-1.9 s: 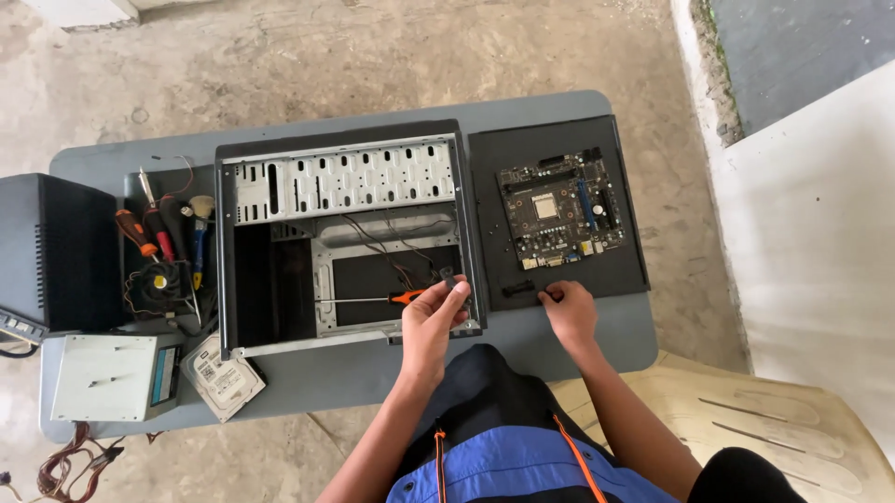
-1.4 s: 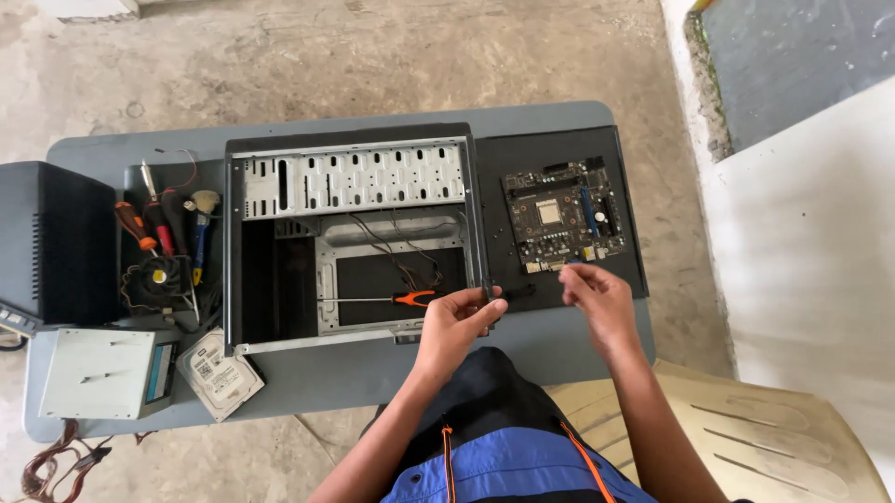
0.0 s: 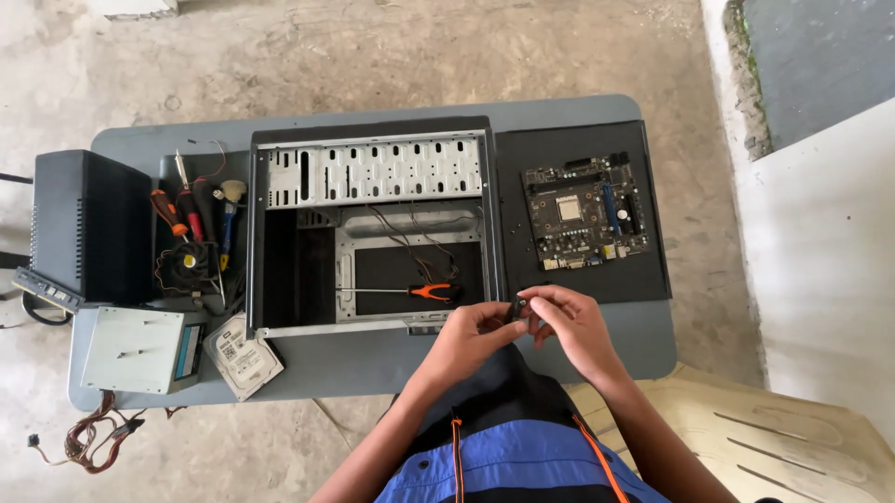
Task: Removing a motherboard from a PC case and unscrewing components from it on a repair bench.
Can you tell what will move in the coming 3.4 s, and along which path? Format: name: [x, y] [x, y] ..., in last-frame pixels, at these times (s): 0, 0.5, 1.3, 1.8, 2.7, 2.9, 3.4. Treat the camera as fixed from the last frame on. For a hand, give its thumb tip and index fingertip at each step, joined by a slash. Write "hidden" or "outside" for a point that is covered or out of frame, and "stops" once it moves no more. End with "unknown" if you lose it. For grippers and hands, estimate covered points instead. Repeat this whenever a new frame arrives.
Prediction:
black plastic cooler bracket: [516, 310] [511, 319] [481, 311] [482, 313] [473, 308] stops
left hand: [524, 330]/[521, 317] [520, 339]/[516, 323] [493, 320]/[486, 311] [492, 320]/[485, 313] [484, 320]/[479, 311] stops
right hand: [534, 301]/[520, 297] [551, 282]/[534, 299] [548, 290]/[548, 280] [551, 287]/[553, 282] [538, 284]/[537, 283] [538, 279]/[537, 281] [533, 278]/[534, 282]

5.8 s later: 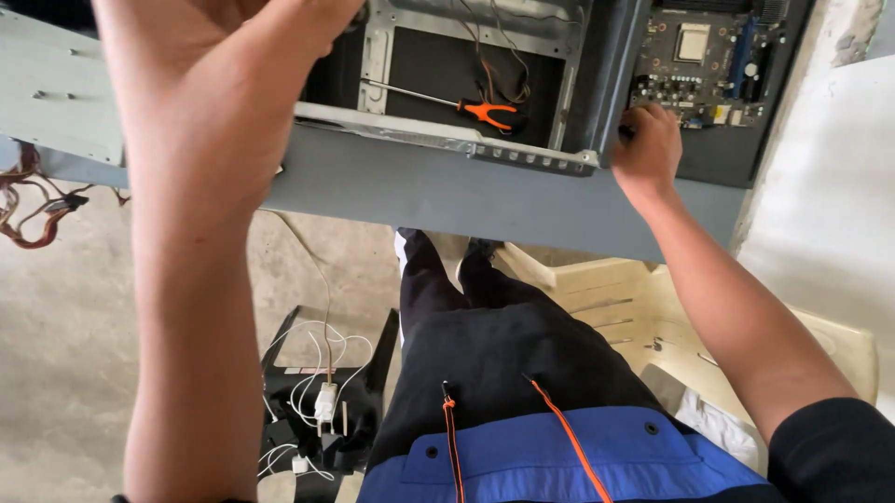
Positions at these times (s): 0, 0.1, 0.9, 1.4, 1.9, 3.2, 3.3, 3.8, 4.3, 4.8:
black plastic cooler bracket: hidden hidden [418, 172] [412, 162] [413, 159] [401, 167] [389, 172] [438, 242] [492, 268] [483, 239]
black plastic cooler bracket: [625, 133] [627, 134] [616, 126] [608, 129] [601, 128] [598, 126] [597, 126] [592, 119] [594, 117] [622, 107]
right hand: [627, 135]/[617, 129] [617, 124]/[618, 126] [620, 132]/[619, 128] [617, 141]/[611, 140] [615, 140]/[603, 136] [588, 139]/[592, 130] [587, 137]/[592, 129] [593, 123]/[593, 133] [591, 125]/[597, 130] [615, 107]/[608, 107]

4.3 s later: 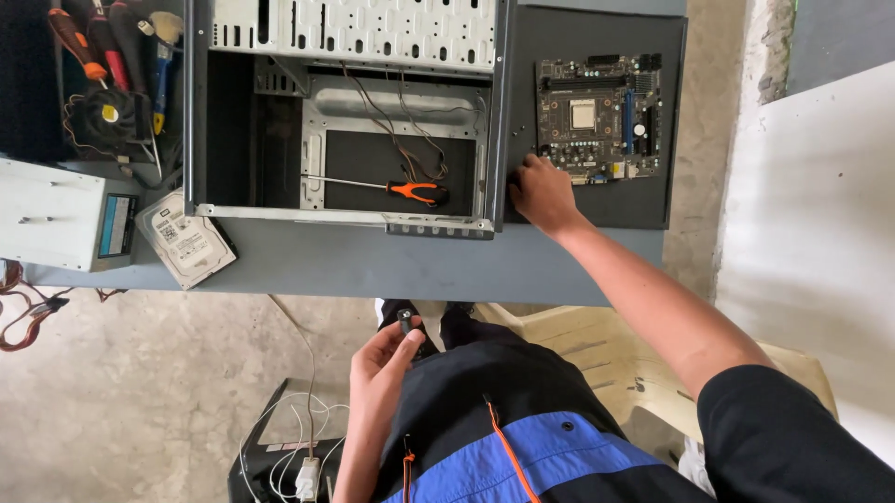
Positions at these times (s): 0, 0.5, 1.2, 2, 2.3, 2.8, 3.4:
black plastic cooler bracket: [408, 327] [393, 302] [537, 258] [531, 196] [545, 198] [543, 201] [540, 204]
black plastic cooler bracket: [516, 179] [531, 169] [543, 193] [595, 210] [590, 210] [559, 199] hidden
left hand: [416, 333]/[420, 319] [400, 309]/[402, 293] [548, 269]/[529, 251] [531, 197]/[523, 195] [548, 205]/[541, 185] [559, 198]/[558, 198] [572, 205]/[568, 205]
right hand: [513, 185]/[521, 189] [525, 170]/[521, 171] [541, 199]/[552, 192] [593, 215]/[602, 208] [590, 213]/[597, 205] [614, 194]/[611, 186] [572, 224]/[569, 216]

